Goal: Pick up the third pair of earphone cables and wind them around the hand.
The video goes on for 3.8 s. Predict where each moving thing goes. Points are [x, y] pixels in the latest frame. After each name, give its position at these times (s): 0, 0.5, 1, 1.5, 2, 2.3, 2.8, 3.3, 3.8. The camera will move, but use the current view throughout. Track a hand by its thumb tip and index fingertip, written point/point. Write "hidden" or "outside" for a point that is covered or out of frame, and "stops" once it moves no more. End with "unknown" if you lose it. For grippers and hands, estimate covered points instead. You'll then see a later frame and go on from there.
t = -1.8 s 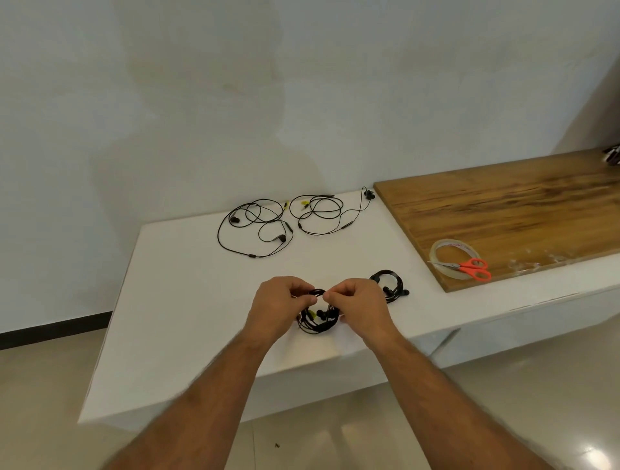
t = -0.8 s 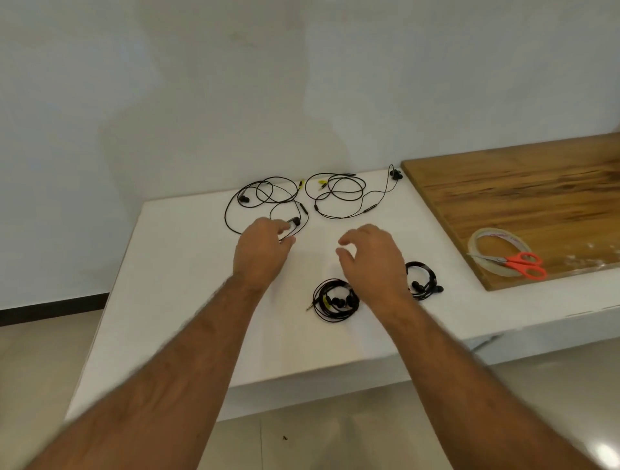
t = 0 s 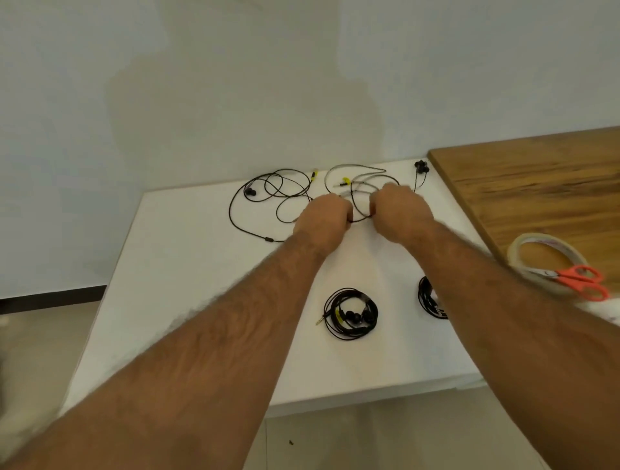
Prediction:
black wired earphones with yellow tag: [362, 192] [393, 185] hidden hidden hidden hidden hidden hidden hidden
left hand: [344, 218]/[348, 217] [356, 127]/[363, 132] unknown
right hand: [385, 209]/[377, 205] [444, 135]/[426, 130] unknown

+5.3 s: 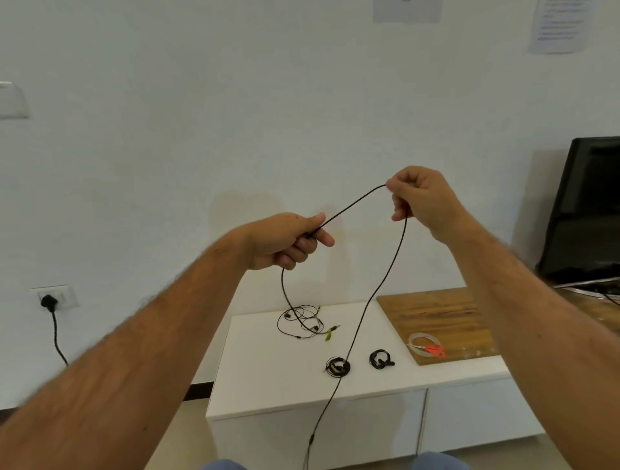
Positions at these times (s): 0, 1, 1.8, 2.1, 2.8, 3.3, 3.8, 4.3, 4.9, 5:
black wired earphones with yellow tag: [351, 209] [339, 254] [344, 240] [351, 247] [352, 265] [345, 294] [354, 330] [360, 329] [373, 325] [367, 320]
left hand: [323, 215]/[328, 245] [334, 218]/[348, 261] [322, 214]/[345, 264] [339, 213]/[362, 260] [349, 203]/[360, 235] [340, 222]/[358, 251] [358, 271]/[365, 317] [360, 285]/[363, 329] [387, 294]/[384, 314] [379, 287]/[377, 301]
right hand: [390, 182]/[392, 191] [339, 246]/[335, 240] [359, 209]/[359, 210] [356, 213]/[356, 214] [341, 277]/[345, 292] [360, 320]/[352, 321] [368, 325]/[366, 326] [380, 322]/[377, 322] [378, 308]/[373, 312] [368, 315]/[362, 323]

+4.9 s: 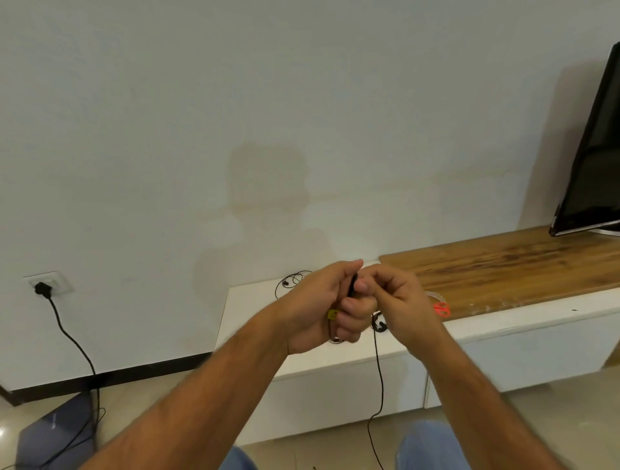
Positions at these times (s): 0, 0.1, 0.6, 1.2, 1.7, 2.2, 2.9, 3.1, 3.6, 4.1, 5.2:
black wired earphones with yellow tag: [349, 302] [343, 297] [309, 290] [335, 333] [334, 300] [313, 307] [349, 327] [336, 291] [308, 302] [341, 344] [335, 298]
left hand: [365, 264]/[359, 291] [356, 256]/[351, 274] [307, 238]/[333, 246] [337, 285]/[350, 336] [336, 253]/[351, 269] [318, 254]/[339, 266] [364, 275]/[362, 308] [338, 244]/[352, 264] [310, 255]/[332, 267] [349, 282]/[354, 341] [333, 251]/[352, 270]
right hand: [357, 281]/[348, 286] [346, 289]/[339, 299] [337, 344]/[325, 335] [347, 307]/[353, 303] [333, 316]/[326, 326] [340, 340]/[333, 341] [357, 299]/[352, 302] [335, 317]/[329, 323] [339, 340]/[330, 337] [350, 308]/[355, 298] [332, 305]/[323, 319]

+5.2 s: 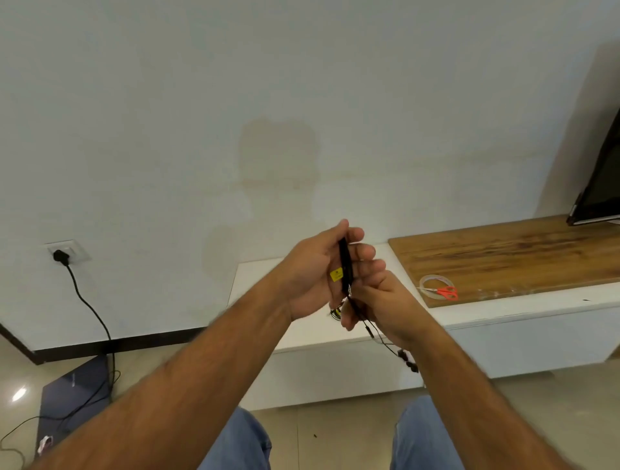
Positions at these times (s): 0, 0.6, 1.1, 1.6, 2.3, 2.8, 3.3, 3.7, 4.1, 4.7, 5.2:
black wired earphones with yellow tag: [346, 269] [315, 284] [352, 305] [344, 274] [324, 251] [303, 314] [302, 343] [296, 343] [286, 345] [285, 345] [301, 330]
left hand: [347, 222]/[365, 241] [326, 244]/[342, 268] [367, 254]/[362, 299] [350, 222]/[369, 246] [337, 231]/[352, 237] [325, 295]/[336, 301] [326, 272]/[348, 358] [320, 272]/[330, 365] [324, 282]/[312, 367] [313, 325]/[310, 362] [310, 275]/[309, 346]
right hand: [343, 277]/[333, 290] [350, 300]/[340, 296] [369, 270]/[366, 255] [348, 281]/[340, 281] [334, 296]/[326, 298] [314, 307]/[317, 313] [316, 335]/[313, 337] [308, 339]/[310, 342] [295, 342]/[299, 342] [294, 342]/[297, 343] [297, 334]/[294, 327]

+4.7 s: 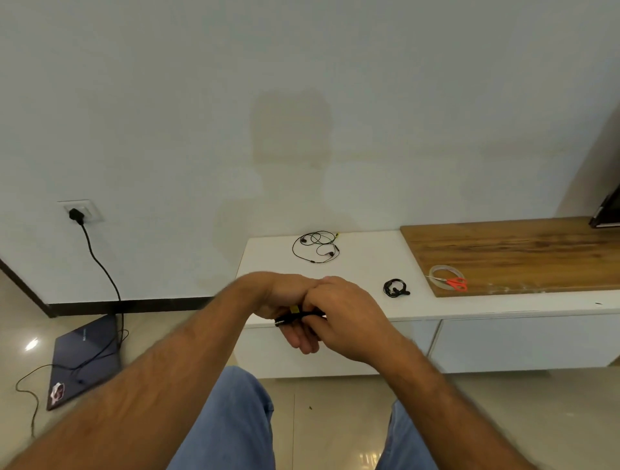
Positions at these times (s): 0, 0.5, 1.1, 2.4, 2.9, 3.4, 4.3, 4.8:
black wired earphones with yellow tag: [295, 316] [313, 303] [314, 295] [309, 307] [298, 301] [301, 300] [294, 297] [294, 296]
left hand: [324, 300]/[319, 335] [327, 250]/[320, 319] [331, 258]/[318, 303] [308, 259]/[318, 278] [294, 271]/[301, 289] [297, 277]/[302, 292] [287, 291]/[290, 295] [288, 291]/[286, 298]
right hand: [305, 313]/[308, 315] [309, 306]/[307, 299] [322, 297]/[322, 294] [315, 292]/[309, 287] [301, 287]/[294, 285] [303, 289]/[300, 288] [304, 291]/[305, 285] [302, 292]/[301, 291]

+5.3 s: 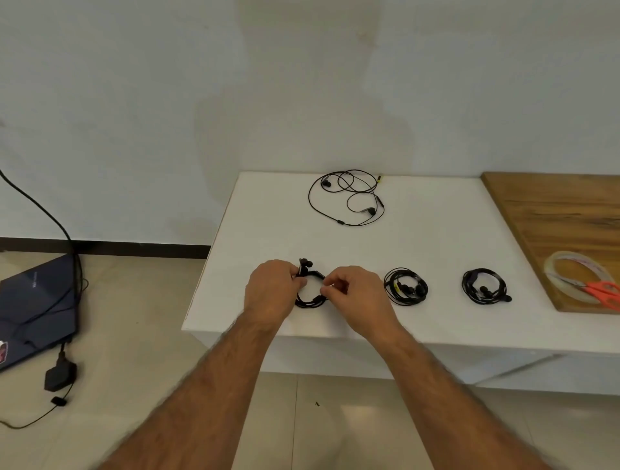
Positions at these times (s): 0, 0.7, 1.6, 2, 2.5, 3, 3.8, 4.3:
left hand: [301, 274]/[300, 282] [297, 269]/[287, 260] [292, 283]/[294, 286] [294, 277]/[296, 285] [299, 282]/[298, 298] [295, 279]/[297, 286] [301, 278]/[302, 271] [297, 275]/[300, 278]
right hand: [323, 286]/[323, 284] [312, 290]/[322, 295] [317, 295]/[323, 283] [313, 282]/[321, 285] [313, 274]/[312, 281] [315, 269]/[310, 273] [320, 266]/[318, 272] [327, 264]/[325, 268]

